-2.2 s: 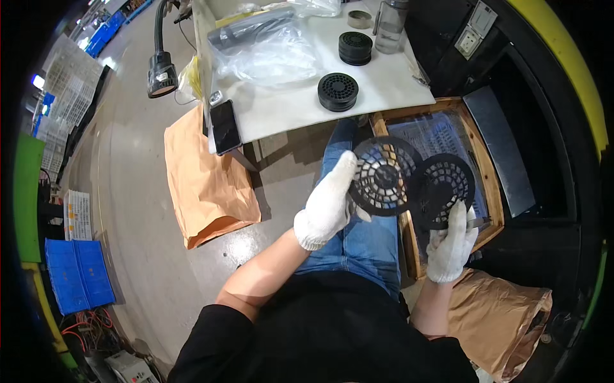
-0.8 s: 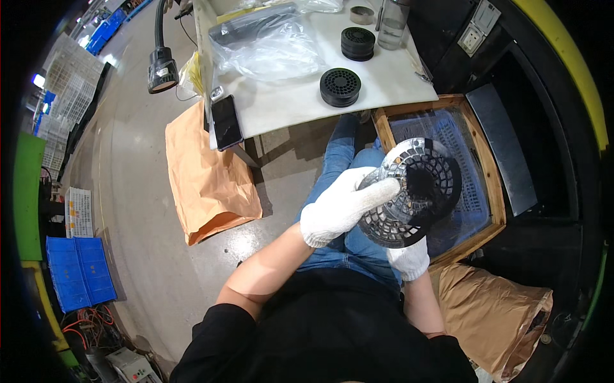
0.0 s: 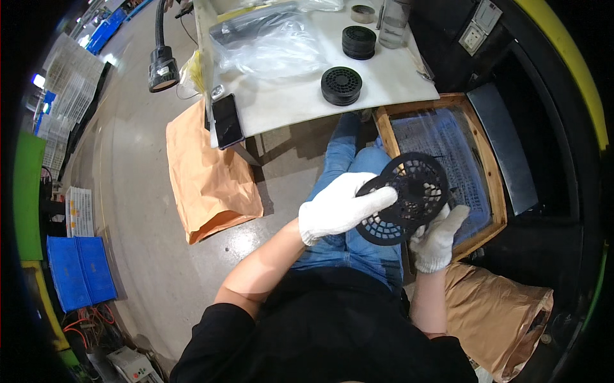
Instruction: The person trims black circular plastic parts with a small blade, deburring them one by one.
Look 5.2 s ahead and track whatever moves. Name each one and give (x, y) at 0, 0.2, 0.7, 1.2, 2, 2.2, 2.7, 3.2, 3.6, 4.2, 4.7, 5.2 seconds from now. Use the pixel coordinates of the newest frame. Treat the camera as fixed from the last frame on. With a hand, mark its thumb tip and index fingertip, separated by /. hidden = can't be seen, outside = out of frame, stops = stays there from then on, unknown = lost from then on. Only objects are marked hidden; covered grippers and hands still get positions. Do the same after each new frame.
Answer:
black round plastic grille: (387, 211) (368, 209) (367, 232) (368, 216) (349, 195) (340, 109) (343, 86) (343, 86) (343, 86) (343, 86) (343, 86) hidden
black round plastic grille: (414, 188) (423, 184) (386, 159) (356, 142) (310, 138) (284, 138) (322, 186) (350, 240) (357, 237) (351, 197) (369, 155) (342, 89)
small metal blade: hidden hidden (400, 201) (406, 187) (368, 156) (373, 94) (379, 137) (384, 200) (390, 202) (404, 181) (412, 168) hidden
left hand: (395, 198)/(390, 205) (364, 190)/(367, 198) (380, 180)/(376, 192) (361, 167)/(371, 166) (325, 152)/(340, 154) (299, 148)/(318, 154) (322, 181)/(321, 176) (339, 180)/(351, 173) (351, 191)/(364, 182) (335, 174)/(343, 164) (369, 126)/(372, 123) (350, 95)/(354, 65)
right hand: (434, 201)/(425, 186) (439, 190)/(434, 185) (374, 200)/(373, 195) (381, 185)/(374, 186) (349, 165)/(345, 171) (352, 98)/(354, 107) (342, 120)/(354, 119) (360, 198)/(356, 211) (367, 198)/(361, 206) (366, 181)/(360, 189) (405, 162)/(391, 175) (430, 198)/(436, 198)

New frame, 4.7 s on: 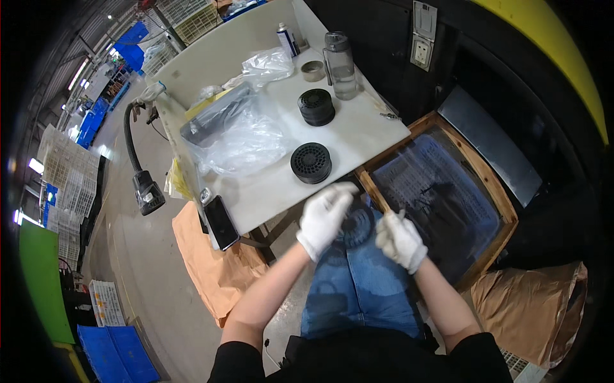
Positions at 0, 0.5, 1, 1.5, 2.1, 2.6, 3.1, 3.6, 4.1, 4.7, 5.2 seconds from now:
black round plastic grille: (351, 223) (312, 160) (316, 163) (317, 160) (311, 159) stops
black round plastic grille: hidden hidden hidden hidden hidden hidden (443, 274) (443, 274) (443, 274) (444, 265) (393, 273)
small metal blade: (401, 214) hidden hidden hidden hidden hidden hidden hidden hidden (446, 255) (442, 258)
bunch of black plastic scraps: (428, 192) (428, 192) (428, 192) (420, 212) (415, 202) (413, 195) (441, 174) (530, 216) hidden hidden hidden
left hand: (344, 194)/(347, 188) (321, 163)/(316, 129) (315, 182)/(325, 148) (316, 181)/(325, 145) (324, 190)/(324, 145) (260, 196)/(253, 184) (268, 200)/(264, 189) (262, 197)/(259, 190) (265, 199)/(262, 194) (361, 264)/(362, 254) (370, 257)/(377, 265)
right hand: (392, 212)/(382, 228) (434, 227)/(440, 223) (433, 195)/(437, 185) (423, 225)/(429, 218) (411, 210)/(420, 206) (410, 206)/(414, 198) (439, 183)/(444, 179) (519, 218)/(521, 216) (582, 290)/(580, 290) (446, 272)/(454, 254) (422, 270)/(417, 263)

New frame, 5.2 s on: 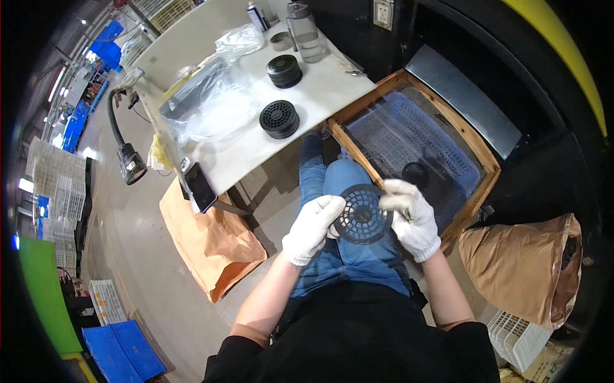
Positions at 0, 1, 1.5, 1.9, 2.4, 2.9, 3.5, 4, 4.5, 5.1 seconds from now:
black round plastic grille: (362, 214) (337, 206) (339, 207) (339, 210) (341, 211) (340, 210) (340, 210) (337, 262) (339, 250) (328, 211)
small metal blade: (419, 208) (394, 206) (399, 205) (402, 210) (406, 212) (405, 208) (406, 207) (381, 209) (358, 211) hidden
left hand: (337, 200)/(346, 209) (298, 204)/(315, 209) (297, 205)/(316, 207) (302, 208)/(316, 211) (303, 208)/(319, 218) (302, 208)/(318, 217) (304, 211)/(319, 217) (334, 226)/(343, 215) (327, 207)/(337, 195) (309, 194)/(314, 179)
right hand: (393, 211)/(385, 202) (371, 214)/(369, 220) (374, 215)/(371, 217) (375, 218)/(373, 223) (378, 217)/(376, 220) (381, 214)/(375, 215) (382, 212)/(375, 215) (334, 249)/(343, 246) (339, 213)/(335, 220) (342, 192)/(337, 196)

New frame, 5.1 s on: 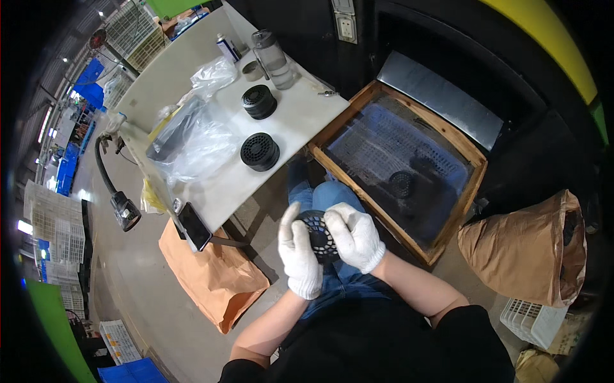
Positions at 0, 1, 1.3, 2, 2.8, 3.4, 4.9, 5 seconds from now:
black round plastic grille: (318, 237) (265, 148) (265, 152) (257, 149) stops
black round plastic grille: (402, 185) (401, 188) (391, 198) (380, 186) (317, 235) (317, 243) (308, 222) (309, 222)
small metal blade: hidden hidden hidden (408, 172) (363, 257) (346, 212) (369, 214) (370, 214)
left hand: (298, 223)/(301, 208) (272, 154)/(260, 127) (274, 167)/(269, 132) (314, 215)/(321, 208) (300, 224)/(315, 216) (298, 222)/(306, 221) (274, 219)/(281, 217) (273, 219)/(281, 217)
right hand: (329, 217)/(325, 222) (394, 199)/(402, 181) (389, 204)/(395, 186) (394, 184)/(394, 191) (351, 243)/(333, 242) (351, 192)/(343, 192) (341, 218)/(339, 224) (341, 218)/(339, 224)

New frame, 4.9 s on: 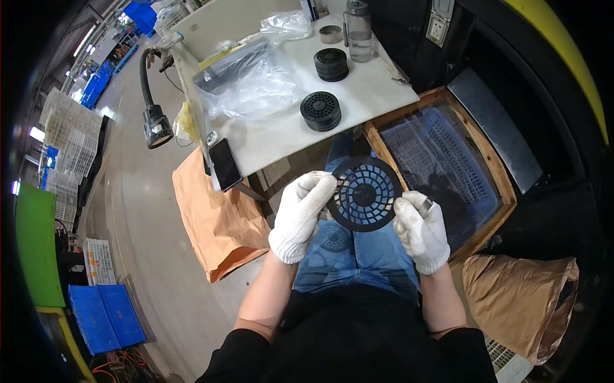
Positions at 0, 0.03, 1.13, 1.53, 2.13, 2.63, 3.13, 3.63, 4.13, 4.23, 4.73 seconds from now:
black round plastic grille: (364, 194) (364, 194) (364, 198) (364, 198) (376, 235) (369, 230) (384, 240) (368, 218) (369, 183) (343, 139) (326, 111)
small metal blade: (425, 206) (426, 206) (429, 211) (430, 212) hidden hidden (415, 196) (409, 190) (411, 169) (411, 174) hidden
left hand: (330, 180)/(336, 180) (330, 179)/(336, 180) (325, 184)/(330, 183) (327, 187)/(330, 185) (366, 214)/(367, 207) (367, 198)/(377, 190) (382, 196)/(394, 183) (356, 185)/(362, 170) (367, 150)/(374, 145) (340, 116)/(342, 116) (331, 128)/(331, 95)
right hand: (398, 201)/(392, 206) (398, 201)/(392, 207) (402, 202)/(394, 208) (404, 202)/(394, 210) (358, 238)/(377, 226) (382, 203)/(377, 203) (397, 196)/(383, 198) (384, 189)/(371, 190) (395, 165)/(382, 170) (400, 171)/(393, 184) (418, 224)/(427, 217)

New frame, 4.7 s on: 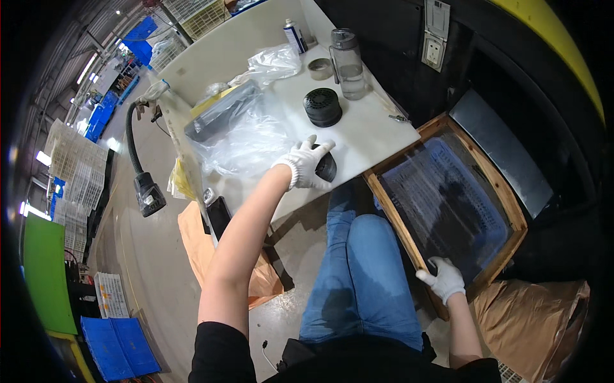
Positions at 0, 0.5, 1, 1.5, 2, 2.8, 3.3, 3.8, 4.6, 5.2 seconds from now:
black round plastic grille: hidden hidden hidden hidden hidden hidden hidden (445, 256) (433, 200) (381, 262)
small metal blade: hidden hidden hidden hidden hidden hidden hidden (457, 249) (448, 248) (436, 245)
left hand: (327, 181)/(324, 144) (325, 178)/(309, 134) (278, 183)/(276, 187) (280, 185)/(276, 191) (284, 185)/(278, 193) (283, 186)/(279, 192) (283, 186)/(278, 192) (284, 193)/(279, 199) (348, 247)/(348, 251) (370, 248)/(374, 255)
right hand: (423, 270)/(433, 260) (422, 279)/(428, 269) (444, 264)/(443, 260) (438, 267)/(437, 267) (449, 266)/(448, 260) (453, 266)/(456, 261) (453, 266)/(456, 261) (450, 249)/(457, 245) (442, 215)/(451, 207) (416, 257)/(406, 249)

